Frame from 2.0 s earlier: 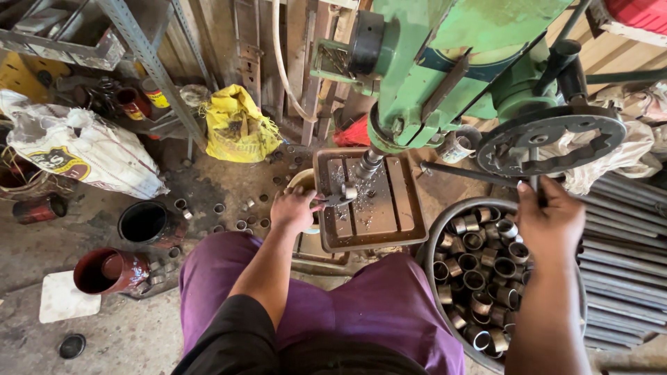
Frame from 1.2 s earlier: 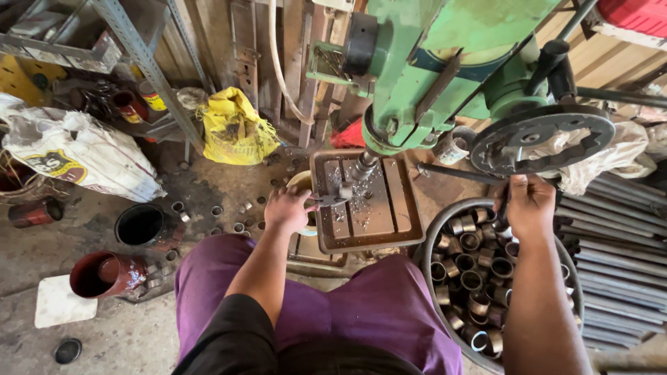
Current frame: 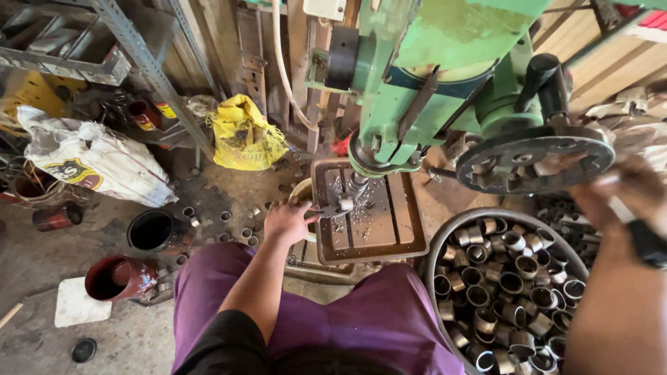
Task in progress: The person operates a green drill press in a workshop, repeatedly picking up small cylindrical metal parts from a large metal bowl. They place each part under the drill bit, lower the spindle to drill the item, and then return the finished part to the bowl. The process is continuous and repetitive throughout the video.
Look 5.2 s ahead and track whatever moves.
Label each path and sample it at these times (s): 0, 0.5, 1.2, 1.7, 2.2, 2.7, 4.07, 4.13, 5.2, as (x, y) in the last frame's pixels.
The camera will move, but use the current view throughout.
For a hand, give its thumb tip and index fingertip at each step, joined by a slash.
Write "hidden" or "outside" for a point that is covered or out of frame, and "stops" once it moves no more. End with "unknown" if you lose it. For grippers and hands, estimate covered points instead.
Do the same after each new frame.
metal pliers: (324, 211) (325, 212) (323, 210) (331, 209) (295, 209) (249, 221) (384, 259) (384, 259) (328, 209)
drill press feed lever with black knob: (617, 206) (538, 192) (533, 195) outside (615, 184) (615, 184) (615, 184) (615, 184) (621, 193)
short metal pipe sleeve: (346, 203) (346, 205) (343, 201) (353, 199) (313, 195) hidden hidden hidden hidden
short metal pipe sleeve: hidden hidden hidden hidden hidden (474, 290) (417, 257) (416, 257) (350, 201)
left hand: (317, 220)/(310, 207) (317, 219)/(310, 208) (309, 216)/(305, 205) (325, 216)/(316, 201) (278, 224)/(278, 217) (253, 228)/(237, 216) (363, 267)/(360, 260) (361, 266)/(359, 260) (318, 218)/(312, 208)
right hand: (584, 164)/(571, 164) (523, 200)/(525, 203) (524, 197)/(529, 190) (628, 248)/outside (468, 299)/(477, 281) (465, 296)/(480, 280) (427, 248)/(421, 251) (428, 248)/(421, 251) (652, 225)/(637, 213)

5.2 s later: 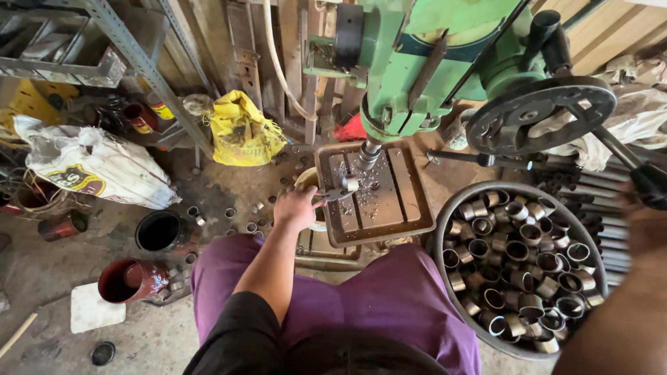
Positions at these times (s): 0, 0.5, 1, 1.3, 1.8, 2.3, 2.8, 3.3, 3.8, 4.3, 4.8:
metal pliers: (330, 195) (335, 198) (339, 209) (359, 220) (393, 240) (399, 230) (388, 227) (338, 196) stops
drill press feed lever with black knob: (615, 147) (580, 160) (613, 146) (613, 146) (613, 146) (613, 146) (613, 146) (613, 146) (567, 155) (574, 148) (538, 160)
short metal pipe sleeve: (351, 184) (355, 188) (359, 201) (384, 211) (428, 213) (428, 214) (414, 215) (358, 186) stops
left hand: (322, 203)/(315, 195) (327, 205)/(319, 196) (317, 225)/(325, 217) (335, 242)/(342, 239) (364, 270)/(367, 263) (366, 245)/(377, 231) (367, 237)/(374, 235) (330, 204)/(321, 193) stops
right hand: (646, 177)/(631, 167) (584, 177)/(578, 158) (602, 154)/(639, 134) (402, 249)/(416, 197) (433, 220)/(438, 202) (434, 217)/(432, 204) (418, 222)/(421, 203) (645, 172)/(627, 154) (561, 166)/(552, 149) (572, 159)/(560, 154) (529, 166)/(526, 166)

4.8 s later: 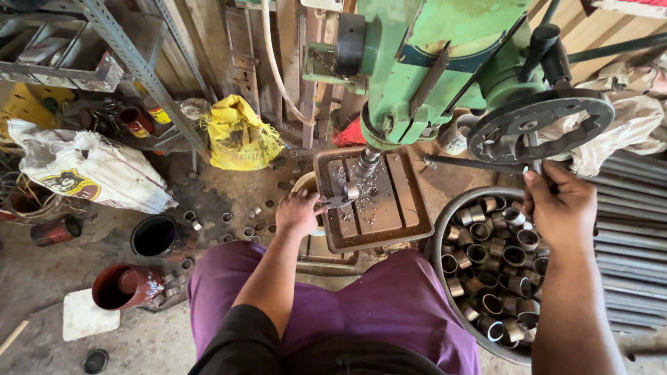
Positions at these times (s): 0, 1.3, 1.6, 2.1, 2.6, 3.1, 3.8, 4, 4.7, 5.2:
metal pliers: (331, 202) (329, 199) (331, 200) (330, 201) (330, 200) (330, 198) (332, 202) (335, 200) (296, 187) (250, 202)
drill press feed lever with black knob: (537, 169) (520, 169) (506, 175) (529, 180) (565, 161) (546, 166) (555, 180) (570, 163) stops
short metal pipe sleeve: (351, 192) (349, 188) (350, 190) (350, 191) (351, 190) (350, 188) (352, 191) (354, 188) (312, 169) hidden
left hand: (326, 208)/(316, 197) (323, 205)/(315, 195) (324, 204)/(314, 195) (322, 208)/(314, 198) (324, 206)/(315, 195) (322, 205)/(314, 195) (326, 208)/(315, 198) (328, 209)/(320, 201) (286, 210)/(280, 197) (256, 216)/(235, 201)
right hand: (527, 173)/(524, 173) (507, 169)/(515, 157) (508, 149)/(504, 153) (515, 54)/(503, 55) (545, 175)/(546, 154) (535, 175)/(543, 158) (573, 180)/(581, 165) (603, 181)/outside (520, 264)/(533, 250) (492, 296)/(492, 291)

